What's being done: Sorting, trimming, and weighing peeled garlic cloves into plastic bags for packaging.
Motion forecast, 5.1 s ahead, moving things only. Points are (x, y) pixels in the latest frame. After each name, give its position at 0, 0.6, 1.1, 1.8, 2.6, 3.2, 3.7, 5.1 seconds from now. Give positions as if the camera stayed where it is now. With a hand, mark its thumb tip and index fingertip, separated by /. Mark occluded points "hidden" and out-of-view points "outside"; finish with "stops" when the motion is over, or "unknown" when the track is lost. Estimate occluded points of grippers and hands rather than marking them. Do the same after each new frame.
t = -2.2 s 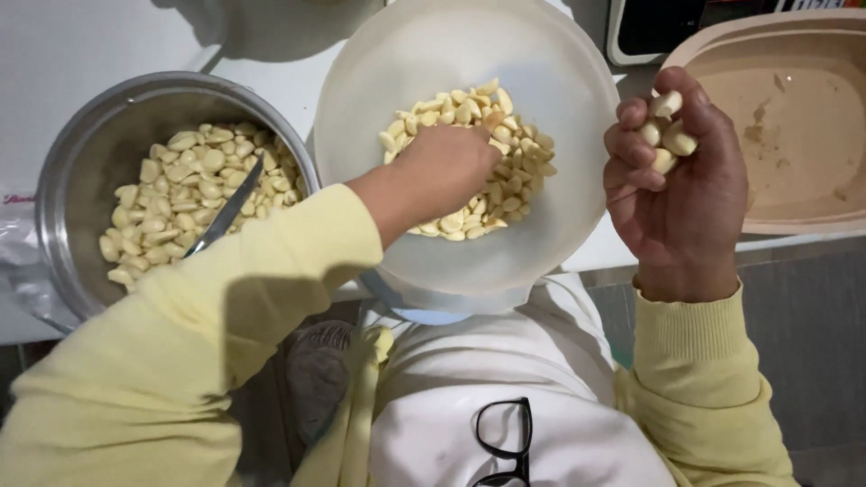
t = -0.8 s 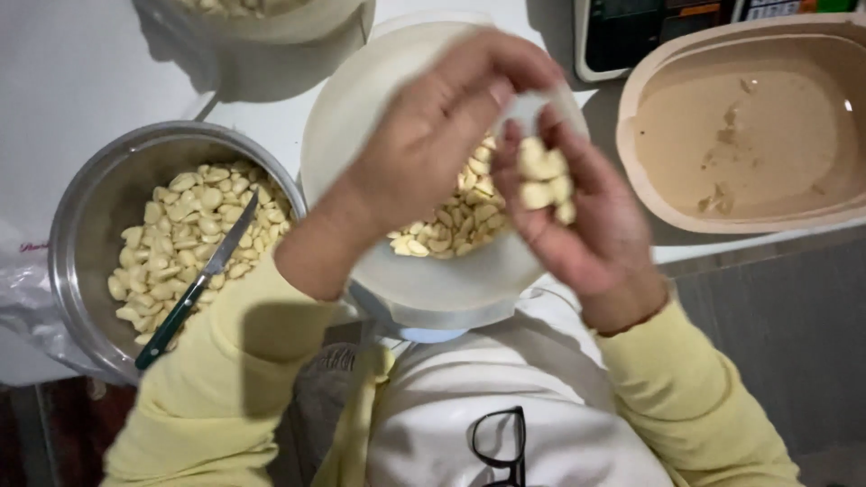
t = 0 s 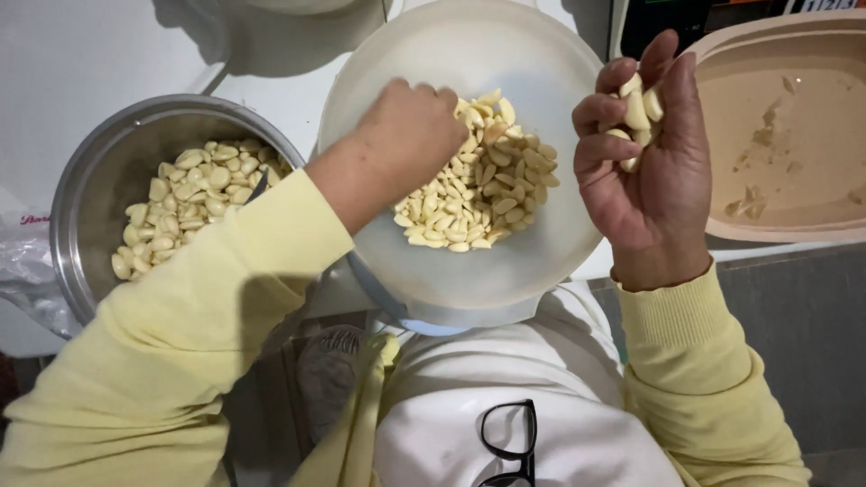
handful of peeled garlic cloves: (636, 118) (642, 115) (647, 113) (651, 112) (648, 113) (644, 118) (598, 143) (552, 182)
left hand: (425, 148)/(441, 146) (462, 174)/(492, 163) (479, 245)/(480, 242) (478, 165)/(474, 180) (437, 188)/(435, 208) (446, 214)/(470, 213) (508, 208)/(529, 184) (528, 128)/(544, 120)
right hand: (684, 65)/(668, 41) (690, 64)/(672, 39) (695, 64)/(679, 35) (699, 62)/(679, 32) (695, 61)/(673, 35) (688, 63)/(668, 35) (645, 74)/(604, 79) (565, 127)/(535, 137)

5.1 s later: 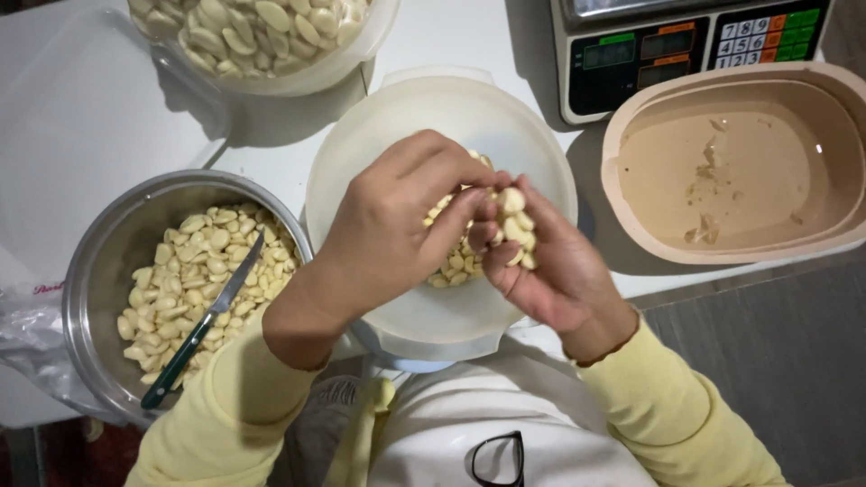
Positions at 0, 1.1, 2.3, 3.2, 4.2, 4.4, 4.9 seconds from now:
handful of peeled garlic cloves: (516, 226) (597, 172) (599, 169) (597, 166) (542, 203) (510, 232) (578, 183)
peeled garlic clove: hidden hidden hidden hidden (467, 204) (486, 204) hidden
left hand: (480, 186)/(492, 179) (449, 208)/(465, 208) (449, 162)/(454, 182) (382, 196)/(390, 206) (448, 209)/(452, 213) (467, 205)/(520, 211) (369, 211)/(382, 225)
right hand: (521, 179)/(497, 188) (627, 132)/(614, 121) (631, 129)/(615, 117) (631, 125)/(613, 112) (569, 152)/(542, 152) (533, 164)/(495, 158) (597, 135)/(578, 122)

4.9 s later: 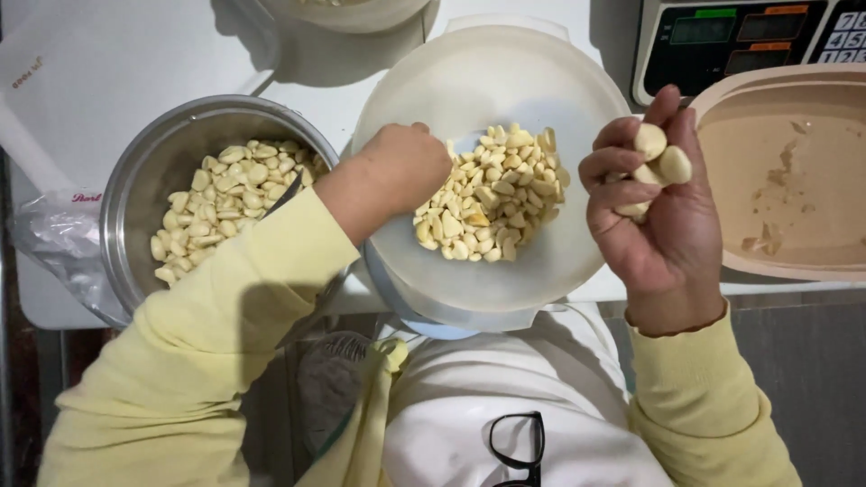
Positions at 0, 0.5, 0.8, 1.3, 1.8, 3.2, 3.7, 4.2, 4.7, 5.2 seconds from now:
handful of peeled garlic cloves: (654, 165) (648, 171) (647, 170) (571, 192) (640, 163) (751, 205) (706, 219) (740, 220) stops
few peeled garlic cloves: hidden hidden hidden hidden hidden hidden (550, 203) (534, 181) (521, 164) (534, 156)
left hand: (412, 169)/(421, 186) (441, 189)/(463, 197) (480, 194)/(497, 184) (556, 156)/(583, 139) (412, 172)/(412, 192) (536, 213)/(551, 223) (539, 190)/(562, 195) (472, 159)/(507, 172) (519, 150)/(543, 161) (542, 141)/(551, 156)
right hand: (687, 115)/(670, 97) (684, 122)/(666, 102) (679, 121)/(660, 103) (597, 139)/(569, 135) (664, 109)/(666, 95) (805, 173)/(816, 152) (754, 174)/(742, 156) (787, 180)/(790, 157) (772, 181)/(780, 160) (775, 178)/(781, 158)

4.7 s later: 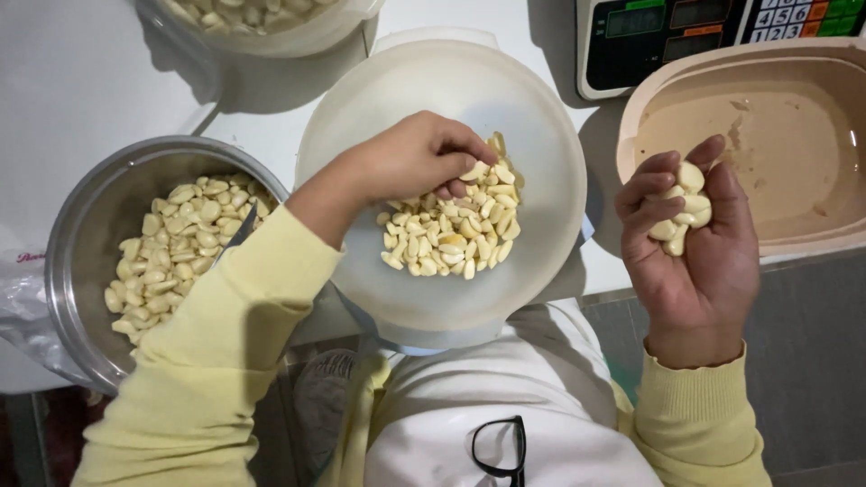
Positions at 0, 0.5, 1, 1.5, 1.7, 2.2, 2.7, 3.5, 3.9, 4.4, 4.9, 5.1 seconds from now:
handful of peeled garlic cloves: (683, 207) (683, 203) (686, 208) (684, 209) (681, 211) (689, 218) (694, 219) (693, 224) (694, 226) (676, 226) (663, 226) (662, 224)
few peeled garlic cloves: (474, 170) (484, 162) (496, 153) (482, 168) (480, 177) (437, 155) hidden hidden hidden (507, 178) (466, 226) hidden
left hand: (469, 158)/(495, 165) (492, 144)/(505, 157) (494, 143)/(496, 155) (483, 160)/(492, 159) (482, 169)/(490, 169) (465, 134)/(461, 144) (469, 208)/(484, 206) (515, 160)/(513, 178) (493, 197)/(480, 199) (507, 158)/(498, 182) (464, 210)/(477, 219) (414, 143)/(438, 155)
right hand: (713, 165)/(716, 144) (716, 161)/(717, 141) (717, 166)/(718, 145) (713, 169)/(717, 150) (711, 173)/(715, 150) (720, 178)/(727, 157) (725, 180)/(729, 158) (727, 183)/(729, 164) (729, 185)/(730, 167) (709, 182)/(709, 164) (693, 185)/(694, 163) (695, 181)/(691, 161)

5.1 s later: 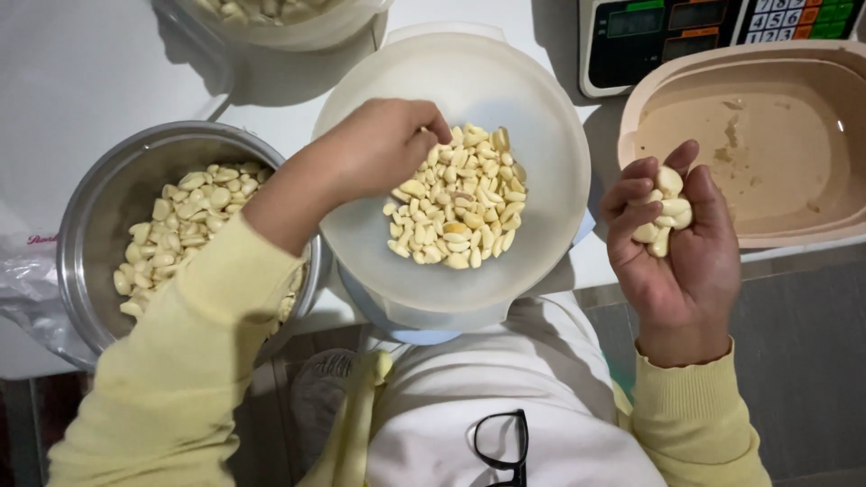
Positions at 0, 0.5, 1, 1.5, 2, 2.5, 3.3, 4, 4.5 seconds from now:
handful of peeled garlic cloves: (663, 211) (663, 215) (665, 218) (669, 217) (667, 217) (668, 220) (660, 216) (649, 216) (611, 204)
few peeled garlic cloves: hidden hidden hidden (488, 165) (445, 125) (443, 117) (439, 105) (449, 108) hidden
left hand: (425, 131)/(447, 145) (429, 168)/(449, 170) (439, 178)/(445, 173) (482, 159)/(485, 168) (441, 97)/(462, 130) (418, 156)/(422, 146) (454, 113)/(451, 131) (451, 123)/(468, 109) (582, 137)/(573, 171)
right hand: (695, 169)/(691, 150) (695, 176)/(693, 153) (698, 179)/(696, 160) (698, 178)/(699, 157) (698, 179)/(697, 159) (695, 179)/(697, 161) (688, 178)/(688, 158) (681, 175)/(675, 157) (496, 229)/(533, 118)

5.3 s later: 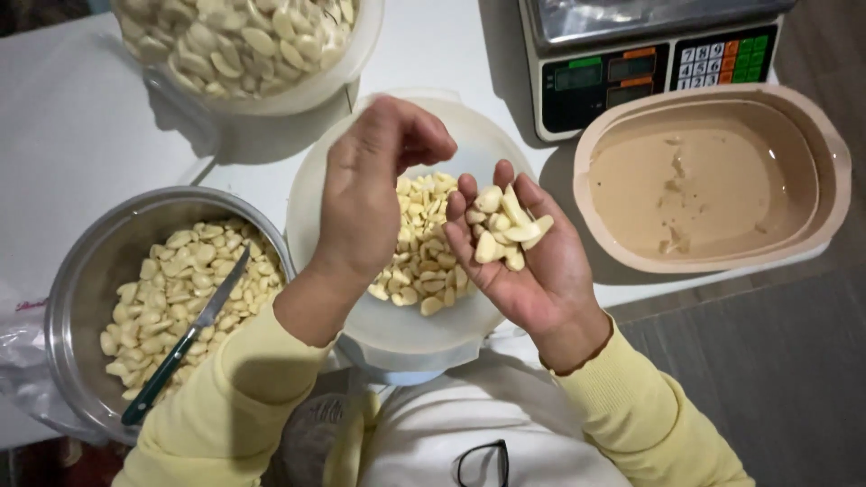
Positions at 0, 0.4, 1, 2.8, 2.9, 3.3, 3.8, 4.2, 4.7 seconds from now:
handful of peeled garlic cloves: (505, 226) (551, 224) (812, 175) hidden hidden hidden hidden hidden hidden
left hand: (379, 106)/(441, 145) (490, 99)/(512, 112) outside unknown
right hand: (516, 178)/(501, 172) (562, 176)/(555, 158) (847, 132)/(847, 117) outside outside outside outside outside outside

